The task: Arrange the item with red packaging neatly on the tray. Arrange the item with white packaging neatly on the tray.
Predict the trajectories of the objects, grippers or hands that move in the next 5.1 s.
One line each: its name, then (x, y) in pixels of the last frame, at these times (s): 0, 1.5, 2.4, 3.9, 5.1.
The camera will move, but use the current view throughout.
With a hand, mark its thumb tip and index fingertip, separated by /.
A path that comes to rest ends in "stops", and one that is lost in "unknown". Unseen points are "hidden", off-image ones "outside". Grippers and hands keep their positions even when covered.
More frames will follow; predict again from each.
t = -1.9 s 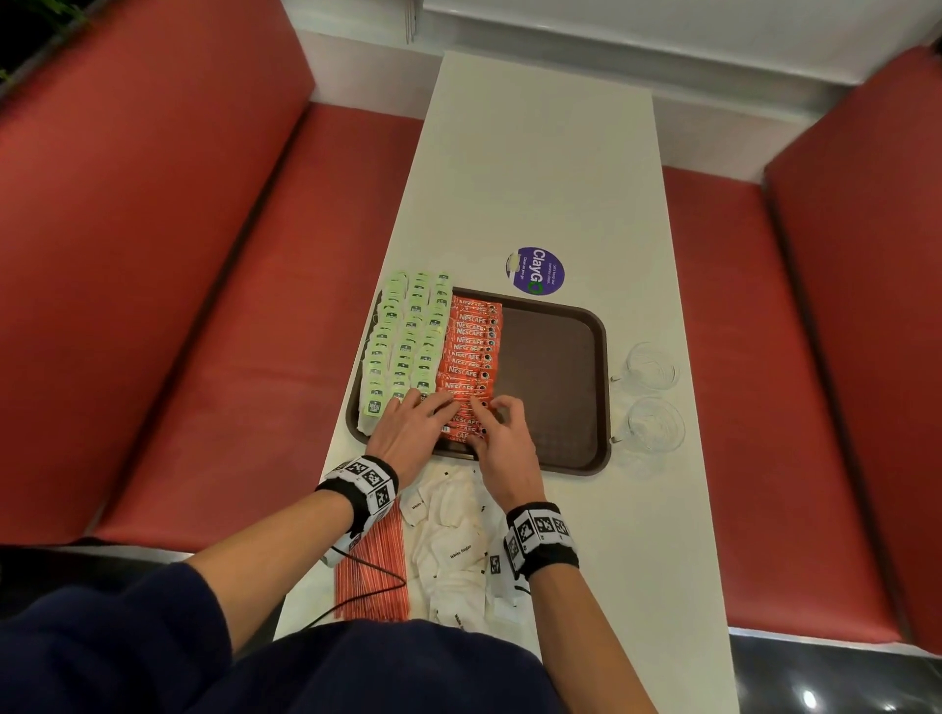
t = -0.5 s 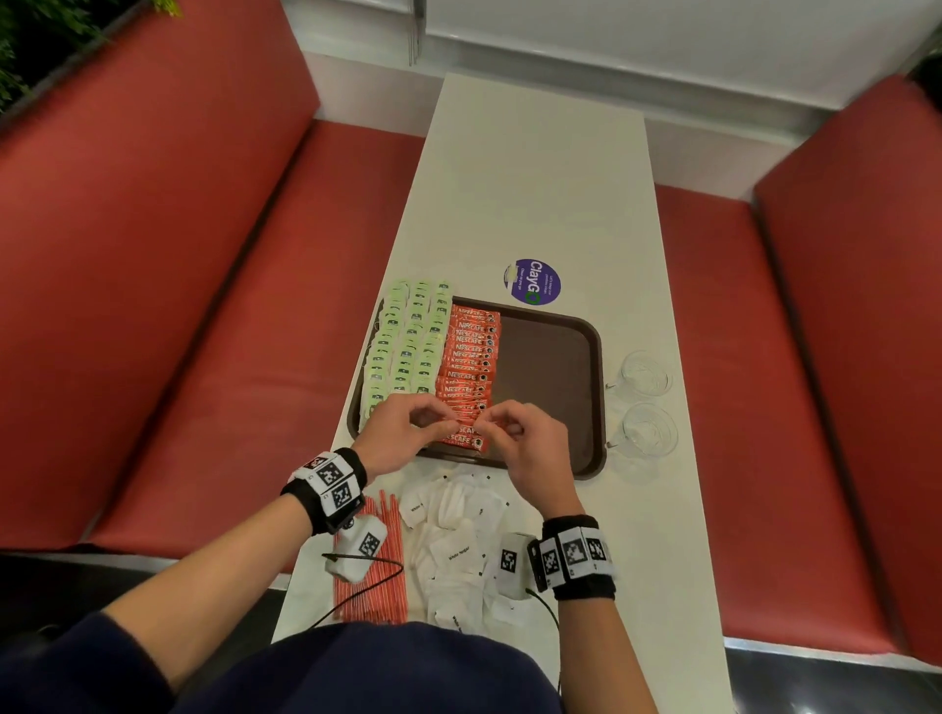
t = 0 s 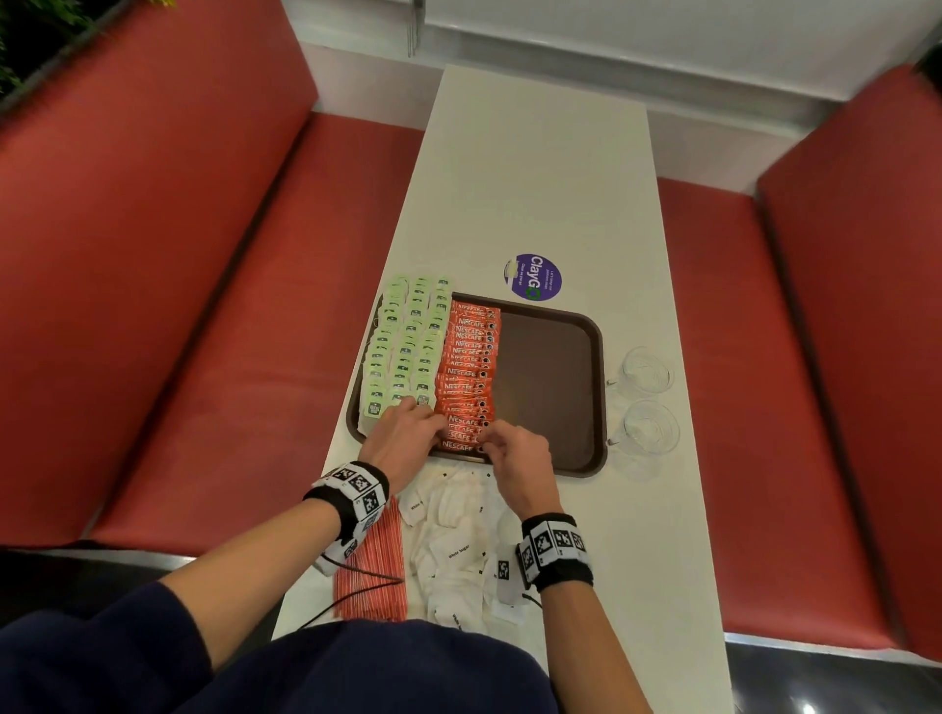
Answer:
stack of white sugar packets: (452, 505) (460, 514) (487, 506) (532, 387) (474, 354)
left hand: (433, 436)/(441, 432) (443, 506)/(438, 481) (479, 502)/(478, 487) (546, 352)/(546, 353) (479, 328)/(476, 332)
right hand: (487, 445)/(479, 441) (456, 524)/(486, 493) (495, 510)/(502, 494) (555, 349)/(553, 372) (531, 302)/(530, 300)

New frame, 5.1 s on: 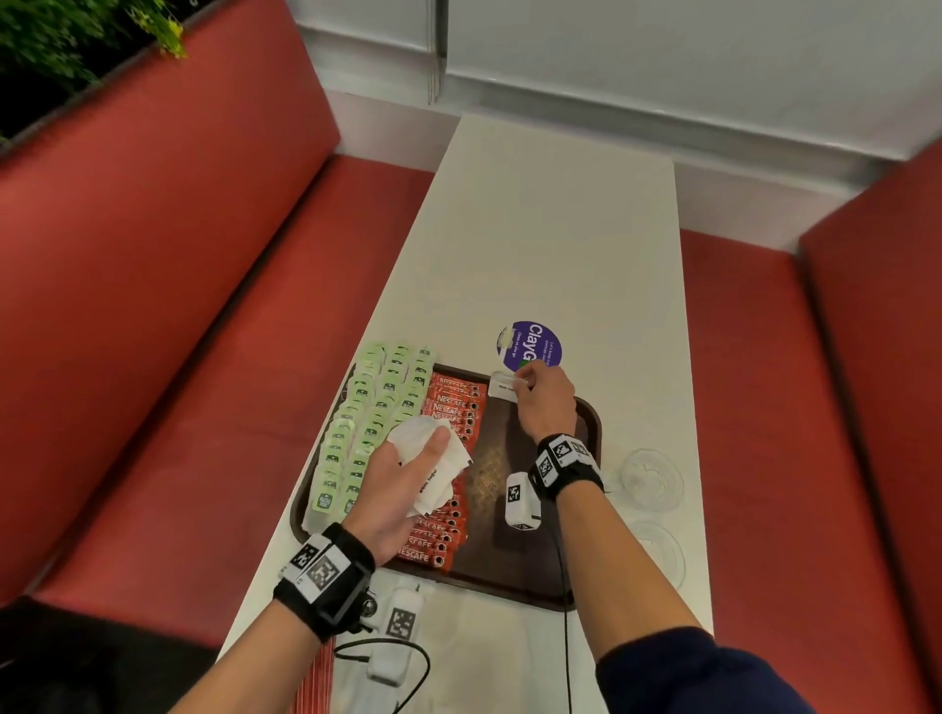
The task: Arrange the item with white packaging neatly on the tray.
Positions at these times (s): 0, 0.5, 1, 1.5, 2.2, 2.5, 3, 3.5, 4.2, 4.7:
stack of white sugar packets: (431, 459) (437, 455) (434, 454) (422, 445) (417, 444) (419, 444) (412, 438) (412, 445) (413, 438) (431, 449)
white sugar packet: hidden hidden (479, 455) (545, 395) (540, 391) (540, 391) hidden hidden hidden hidden
white sugar packet: hidden hidden hidden hidden hidden (436, 475) (514, 418) (496, 389) stops
left hand: (439, 429)/(442, 426) (444, 453)/(449, 426) (451, 436)/(448, 420) (437, 433)/(427, 417) (442, 430)/(432, 416) (433, 417)/(436, 419) (429, 446)/(424, 422) (427, 450)/(417, 428) (437, 435)/(423, 421) (449, 455)/(436, 430)
right hand: (521, 381)/(520, 378) (495, 384)/(500, 396) (493, 453)/(500, 445) (556, 401)/(560, 394) (485, 394)/(489, 408) (435, 469)/(462, 451) (518, 412)/(512, 393) (501, 387)/(504, 369) (456, 394)/(466, 411) (531, 426)/(531, 418)

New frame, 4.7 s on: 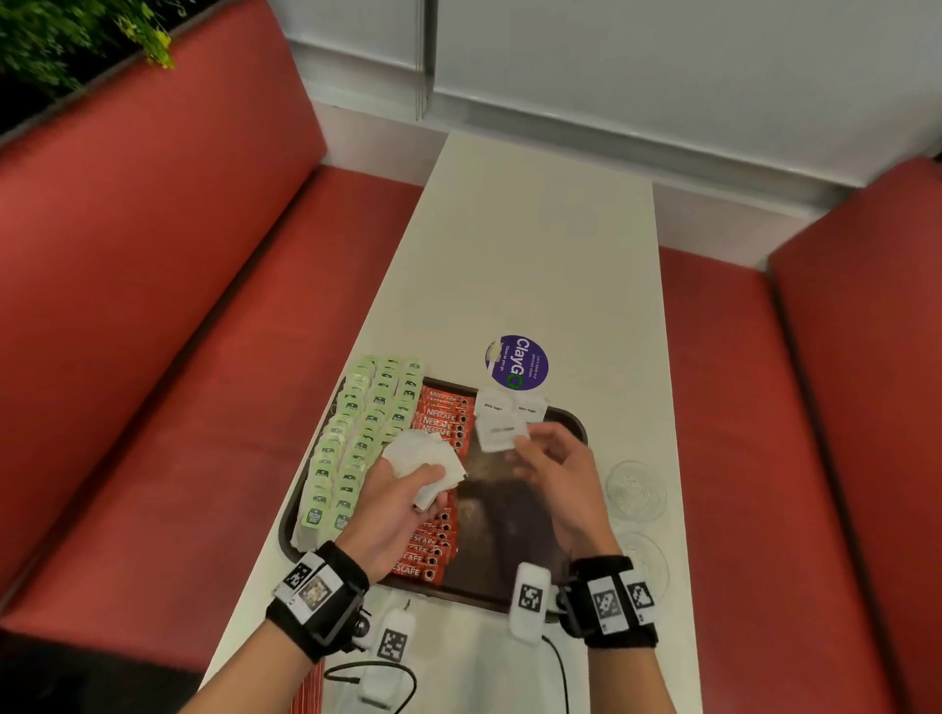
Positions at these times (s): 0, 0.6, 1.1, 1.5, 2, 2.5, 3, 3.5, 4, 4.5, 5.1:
stack of white sugar packets: (424, 464) (420, 468) (419, 464) (425, 462) (422, 463) (413, 470) (405, 471) (402, 463) (420, 478) (420, 477) (425, 470)
white sugar packet: (500, 430) (529, 411) (525, 409) (527, 410) (527, 410) (527, 410) (527, 410) (527, 410) hidden hidden hidden
white sugar packet: hidden hidden hidden hidden (471, 456) (501, 412) (488, 408) stops
white sugar packet: hidden hidden hidden hidden hidden (446, 470) (441, 472) (446, 458) (535, 434) (527, 415) (527, 416)
left hand: (442, 470)/(429, 445) (434, 474)/(423, 449) (431, 469)/(424, 443) (443, 468)/(433, 442) (450, 470)/(437, 442) (432, 476)/(418, 451) (427, 477)/(416, 453) (434, 465)/(421, 446) (440, 489)/(430, 469) (436, 495)/(425, 474) (441, 487)/(434, 458)
right hand: (521, 440)/(522, 432) (537, 408)/(524, 395) (532, 407)/(533, 389) (470, 429)/(474, 438) (478, 461)/(485, 452) (505, 409)/(505, 394) (495, 404)/(499, 386) (466, 435)/(466, 444) (549, 449)/(557, 438) (546, 429)/(552, 418) (530, 431)/(548, 425)

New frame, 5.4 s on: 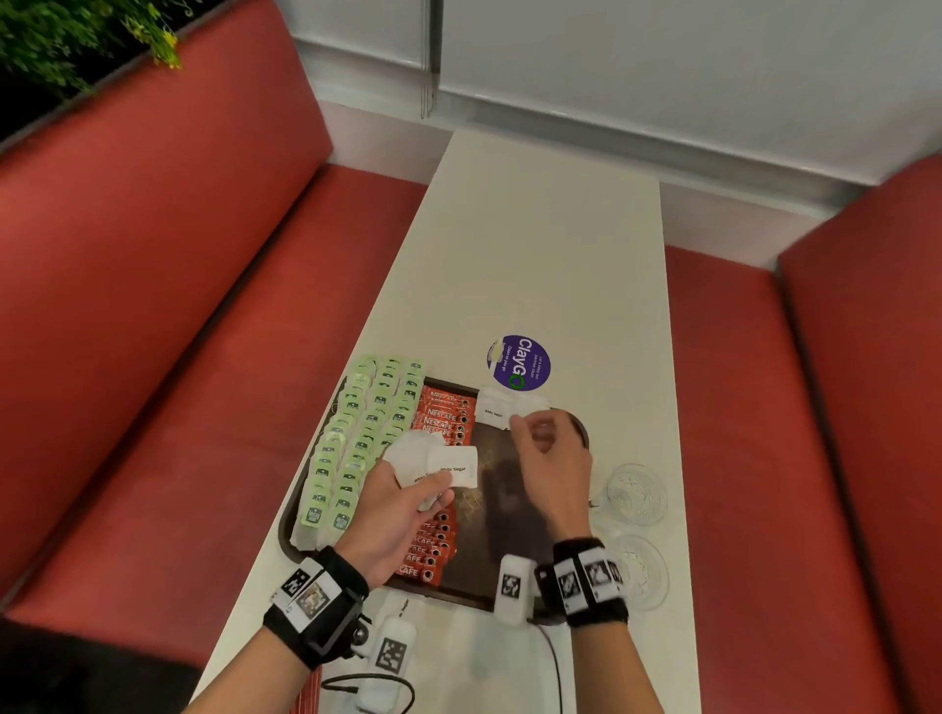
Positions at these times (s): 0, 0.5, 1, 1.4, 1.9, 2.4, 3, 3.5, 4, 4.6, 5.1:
stack of white sugar packets: (421, 462) (422, 473) (403, 471) (405, 472) (419, 468) (430, 481) (422, 487) (422, 483) (427, 491) (411, 519) (403, 512)
white sugar packet: (456, 467) (474, 479) (499, 420) (491, 416) (492, 418) (492, 418) (492, 418) (492, 418) (492, 418) (492, 418) hidden
white sugar packet: hidden hidden hidden hidden hidden (477, 487) (529, 426) stops
white sugar packet: hidden hidden hidden hidden hidden hidden hidden hidden hidden (469, 516) (490, 438)
left hand: (449, 475)/(440, 446) (457, 484)/(438, 451) (426, 473)/(412, 447) (422, 477)/(414, 452) (426, 477)/(424, 447) (461, 489)/(450, 460) (436, 489)/(430, 462) (431, 492)/(431, 464) (440, 499)/(437, 467) (435, 530)/(428, 495) (416, 516)/(417, 493)
right hand: (516, 420)/(526, 426) (478, 486)/(486, 476) (503, 426)/(520, 427) (497, 423)/(515, 424) (500, 417)/(502, 430) (489, 497)/(491, 480) (539, 436)/(552, 429) (541, 436)/(551, 431) (483, 463)/(485, 462) (483, 525)/(489, 518) (497, 448)/(513, 449)

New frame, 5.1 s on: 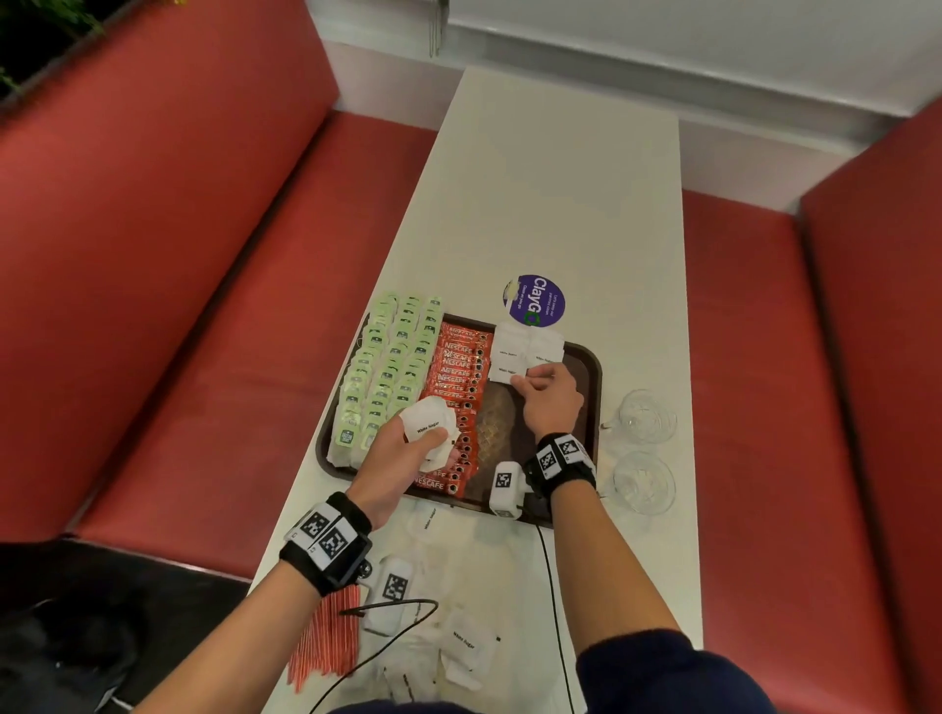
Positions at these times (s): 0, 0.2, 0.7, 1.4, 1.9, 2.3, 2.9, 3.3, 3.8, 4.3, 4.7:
stack of white sugar packets: (430, 428) (425, 424) (429, 420) (458, 405) (446, 410) (455, 404) (444, 411) (443, 420) (442, 416) (445, 411) (458, 423)
white sugar packet: hidden hidden hidden (501, 400) (547, 365) stops
white sugar packet: hidden hidden hidden hidden hidden hidden (494, 386) (509, 374) stops
white sugar packet: hidden hidden hidden hidden hidden hidden hidden hidden hidden (472, 398) (521, 393)
left hand: (442, 431)/(442, 412) (436, 428)/(433, 407) (436, 424)/(437, 401) (481, 408)/(478, 385) (441, 417)/(452, 391) (453, 409)/(456, 386) (447, 404)/(449, 387) (438, 412)/(441, 391) (438, 408)/(434, 387) (460, 399)/(449, 384) (457, 411)/(462, 397)
right hand: (514, 378)/(529, 378) (518, 371)/(532, 372) (516, 369)/(529, 370) (500, 407)/(504, 400) (552, 371)/(566, 368) (546, 372)/(564, 367) (505, 391)/(509, 385) (516, 380)/(531, 377) (512, 377)/(528, 374) (482, 392)/(482, 393) (537, 398)/(543, 386)

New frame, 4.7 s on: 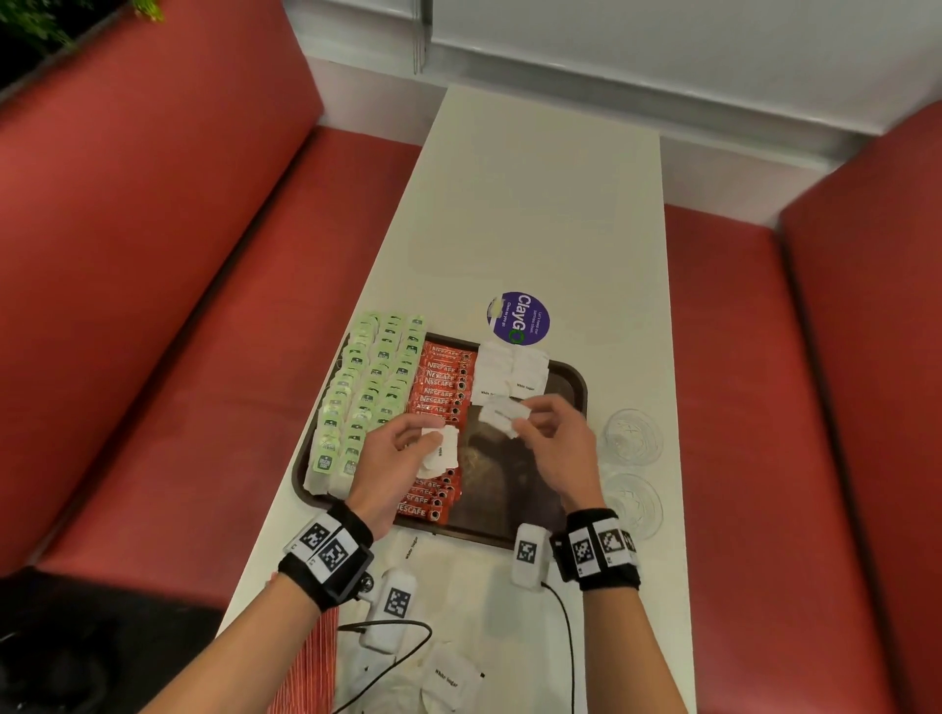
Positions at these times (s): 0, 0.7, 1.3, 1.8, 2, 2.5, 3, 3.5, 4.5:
stack of white sugar packets: (439, 449) (436, 440) (441, 437) (460, 431) (472, 415) (468, 389) (481, 392) (496, 404) (490, 405)
white sugar packet: (503, 415) (525, 397) (527, 394) (527, 394) hidden hidden hidden hidden hidden
white sugar packet: hidden hidden (463, 436) (525, 421) (531, 414) (527, 405) (528, 392) (531, 404) (531, 408)
left hand: (438, 436)/(443, 421) (444, 439)/(426, 400) (459, 434)/(448, 415) (449, 416)/(455, 410) (460, 397)/(463, 393) (469, 374)/(475, 370) (492, 386)/(484, 374) (476, 397)/(480, 382) (486, 442)/(488, 416)
right hand: (520, 420)/(526, 408) (540, 401)/(554, 387) (473, 414)/(473, 413) (533, 431)/(539, 422) (552, 423)/(558, 412) (540, 412)/(545, 408) (513, 391)/(516, 388) (515, 407)/(518, 405) (529, 417)/(542, 406)

